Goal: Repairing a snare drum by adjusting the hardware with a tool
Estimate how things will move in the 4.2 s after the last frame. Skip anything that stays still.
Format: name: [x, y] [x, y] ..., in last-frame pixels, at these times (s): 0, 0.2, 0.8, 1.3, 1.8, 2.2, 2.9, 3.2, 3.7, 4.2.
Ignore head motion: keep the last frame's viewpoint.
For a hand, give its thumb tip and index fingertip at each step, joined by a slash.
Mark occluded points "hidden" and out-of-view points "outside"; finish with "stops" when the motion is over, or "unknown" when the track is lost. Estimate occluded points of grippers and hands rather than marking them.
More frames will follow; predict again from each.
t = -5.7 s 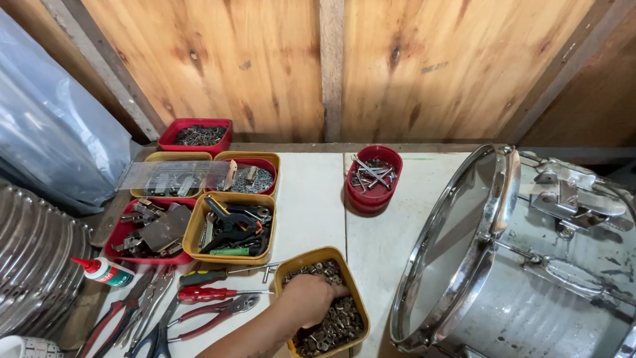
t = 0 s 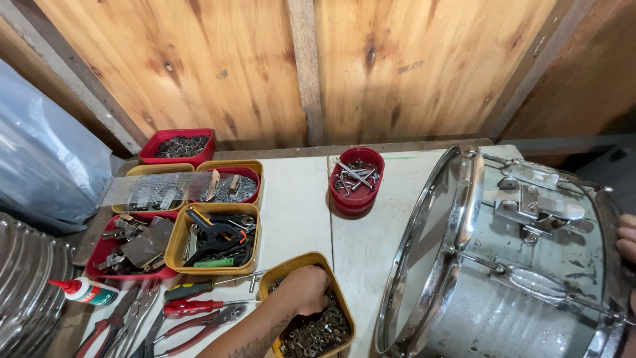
chrome snare drum: hidden hidden hidden [507, 273] [518, 273] [524, 272] [534, 271] stops
small metal screw: hidden hidden hidden hidden hidden hidden [511, 200] [516, 201] [522, 202] [539, 194]
left hand: [323, 303]/[314, 303] [319, 297]/[312, 300] [325, 297]/[314, 300] [323, 292]/[319, 291] unknown

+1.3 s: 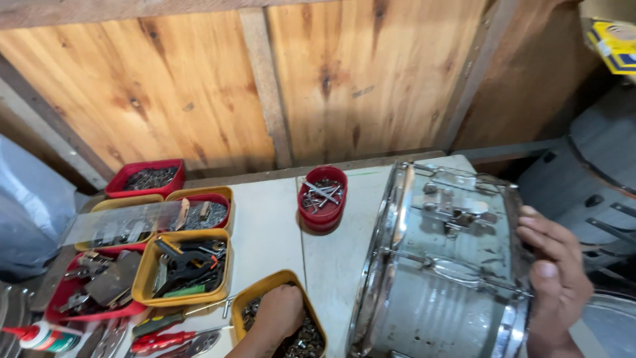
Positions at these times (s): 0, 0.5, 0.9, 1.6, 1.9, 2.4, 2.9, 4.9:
chrome snare drum: [442, 266] [447, 264] [451, 262] [457, 261] [459, 261] [459, 262] [458, 262] [443, 254]
small metal screw: hidden hidden hidden [433, 201] [437, 201] [439, 202] [448, 194] [436, 220]
right hand: [544, 259]/[522, 231] [551, 259]/[525, 230] [550, 261]/[525, 233] [552, 264]/[525, 236] [551, 263]/[526, 235] [551, 262]/[525, 235] [551, 263]/[525, 235] [445, 226]/[432, 219]

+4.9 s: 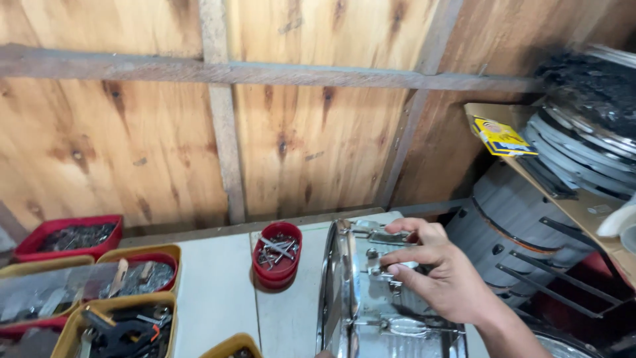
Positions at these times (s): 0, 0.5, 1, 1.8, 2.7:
chrome snare drum: [390, 296] [375, 309] [377, 304] [382, 298] [374, 301]

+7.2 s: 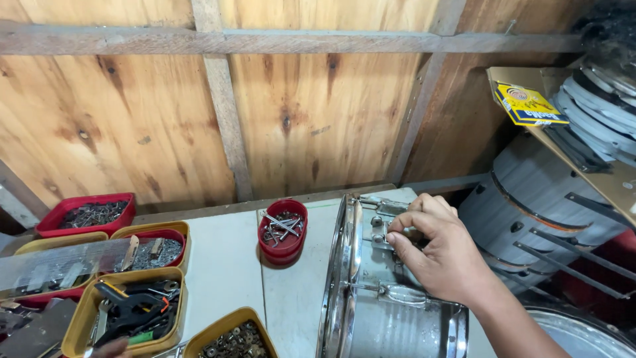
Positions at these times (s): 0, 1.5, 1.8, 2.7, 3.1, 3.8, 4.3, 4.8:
chrome snare drum: [393, 283] [403, 292] [401, 290] [412, 285] [403, 287] [389, 290] [381, 287] [374, 281]
red-handled pliers with bare metal handle tips: [117, 347] [424, 146] [442, 148] [437, 150] [437, 151] [417, 150] [419, 153] [423, 155]
left hand: [119, 352]/[129, 339] [441, 141]/[418, 138] [453, 143]/[436, 50] [450, 147]/[426, 112] [445, 150]/[432, 111] [429, 148]/[406, 115] [428, 149]/[413, 117] [431, 153]/[416, 119]
right hand: [390, 237]/[392, 237] [420, 237]/[416, 230] [431, 240]/[433, 217] [448, 333]/[469, 276] [484, 297]/[494, 270] [455, 322]/[460, 296] [467, 276]/[457, 257] [457, 245]/[467, 226]

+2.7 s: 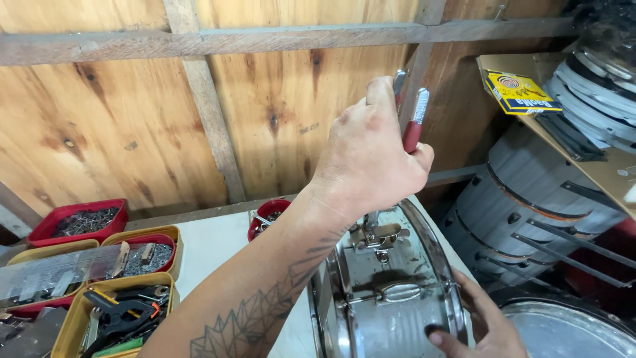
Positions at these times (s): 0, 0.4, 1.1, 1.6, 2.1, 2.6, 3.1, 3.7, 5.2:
chrome snare drum: [388, 283] [379, 285] [364, 290] [358, 286] [341, 283] [336, 280] [321, 274] [325, 271] [334, 271]
red-handled pliers with bare metal handle tips: [404, 144] [404, 145] [384, 145] [385, 148] [388, 150] [404, 152] [377, 180] [398, 172] [401, 178]
left hand: [416, 141]/[392, 104] [411, 144]/[397, 103] [395, 142]/[371, 109] [393, 143]/[378, 111] [396, 148]/[381, 113] [415, 155]/[392, 106] [282, 234]/[276, 214] [297, 243]/[285, 232] [307, 256]/[274, 270]
right hand: [429, 331]/[453, 270] [466, 292]/[478, 264] [435, 319]/[441, 292] [450, 271]/[441, 251] [441, 239]/[452, 219] [382, 107]/[358, 94] [408, 137]/[406, 56] [419, 136]/[388, 105] [410, 147]/[409, 120]

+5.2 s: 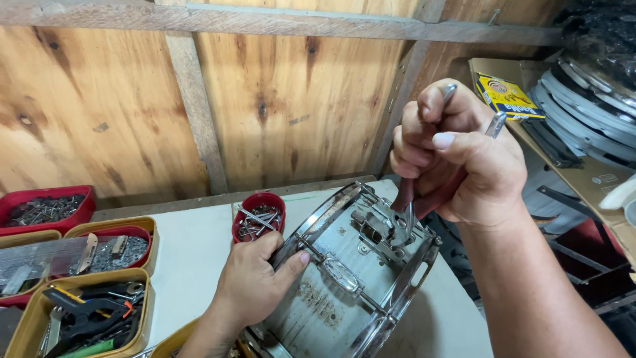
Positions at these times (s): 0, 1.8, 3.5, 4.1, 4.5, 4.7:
chrome snare drum: [340, 273] [377, 283] [400, 293] stops
red-handled pliers with bare metal handle tips: [425, 181] [459, 167] [436, 170] [443, 172] [437, 174] [423, 174]
left hand: [304, 254]/[267, 269] [359, 329]/[343, 288] outside/[546, 325] [344, 255]/[376, 211] [348, 251]/[369, 219] [346, 258]/[362, 223]
right hand: [440, 148]/[437, 119] [471, 131]/[477, 105] [448, 128]/[452, 104] [442, 126]/[447, 96] [440, 130]/[442, 99] [423, 131]/[425, 102]

